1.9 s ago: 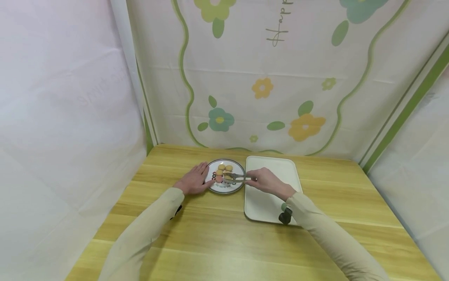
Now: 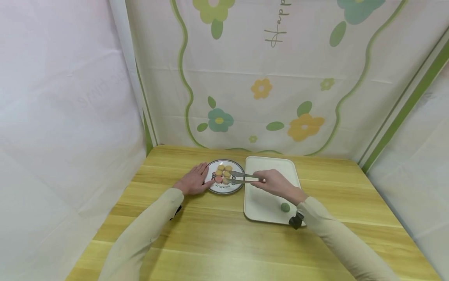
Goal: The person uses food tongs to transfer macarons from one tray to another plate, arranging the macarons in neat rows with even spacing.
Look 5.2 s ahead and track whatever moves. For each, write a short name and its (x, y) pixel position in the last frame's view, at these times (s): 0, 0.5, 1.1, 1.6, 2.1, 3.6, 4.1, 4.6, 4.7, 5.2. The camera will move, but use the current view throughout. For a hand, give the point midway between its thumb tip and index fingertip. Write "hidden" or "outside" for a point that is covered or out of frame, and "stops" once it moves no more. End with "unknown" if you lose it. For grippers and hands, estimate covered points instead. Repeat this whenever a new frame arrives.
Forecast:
metal food tongs: (246, 178) (254, 181) (267, 187) (277, 190) (288, 194) (303, 208) (304, 208) (304, 208) (304, 207) (300, 204)
right hand: (255, 185) (263, 190) (276, 195) (287, 198) (297, 204) (312, 216) (312, 216) (312, 215) (311, 215) (308, 212)

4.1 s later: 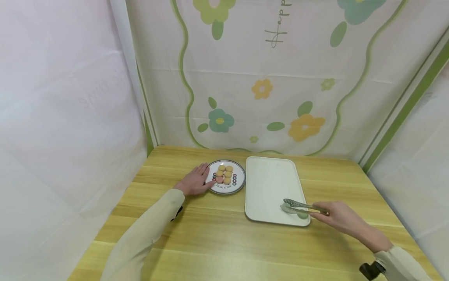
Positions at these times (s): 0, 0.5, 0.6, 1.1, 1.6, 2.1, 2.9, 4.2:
metal food tongs: (305, 208) (305, 208) (305, 207) (301, 204) (294, 199) (284, 192) (264, 182) (239, 183)
green macaron: (287, 207) (287, 206) (287, 205) (284, 201) (278, 197) (269, 190) (249, 182) (225, 183)
right hand: (313, 216) (313, 215) (313, 215) (309, 212) (303, 206) (292, 200) (271, 189) (245, 188)

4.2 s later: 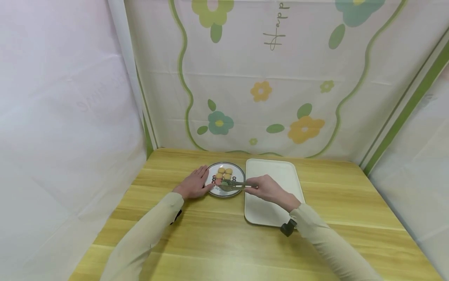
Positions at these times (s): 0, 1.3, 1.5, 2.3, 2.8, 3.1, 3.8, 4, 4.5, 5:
metal food tongs: (239, 185) (233, 186) (233, 183) (250, 183) (265, 185) (272, 186) (292, 194) (298, 198) (311, 207) (318, 211)
right hand: (244, 191) (237, 192) (239, 191) (258, 191) (274, 192) (282, 194) (302, 202) (308, 206) (321, 213) (326, 217)

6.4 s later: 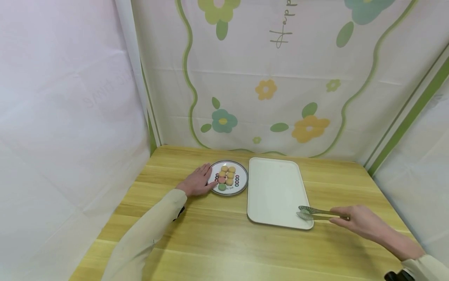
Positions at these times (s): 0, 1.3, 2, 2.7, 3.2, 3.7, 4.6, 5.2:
metal food tongs: (323, 214) (307, 202) (292, 195) (275, 191) (262, 186) (248, 185) (243, 187) (248, 183)
green macaron: (305, 214) (293, 201) (277, 194) (260, 191) (246, 187) (234, 186) (229, 188) (230, 188)
right hand: (332, 219) (319, 208) (302, 203) (285, 198) (270, 194) (255, 191) (248, 192) (252, 190)

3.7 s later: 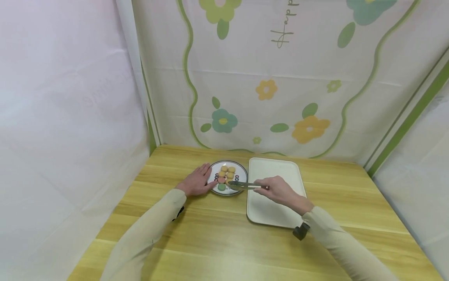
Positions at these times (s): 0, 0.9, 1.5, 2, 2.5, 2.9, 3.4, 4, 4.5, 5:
metal food tongs: (248, 186) (243, 187) (248, 184) (255, 180) (263, 180) (275, 179) (296, 180) (314, 185) (324, 188) (324, 192)
right hand: (255, 192) (248, 192) (252, 190) (261, 186) (270, 186) (282, 185) (304, 187) (322, 191) (333, 194) (332, 201)

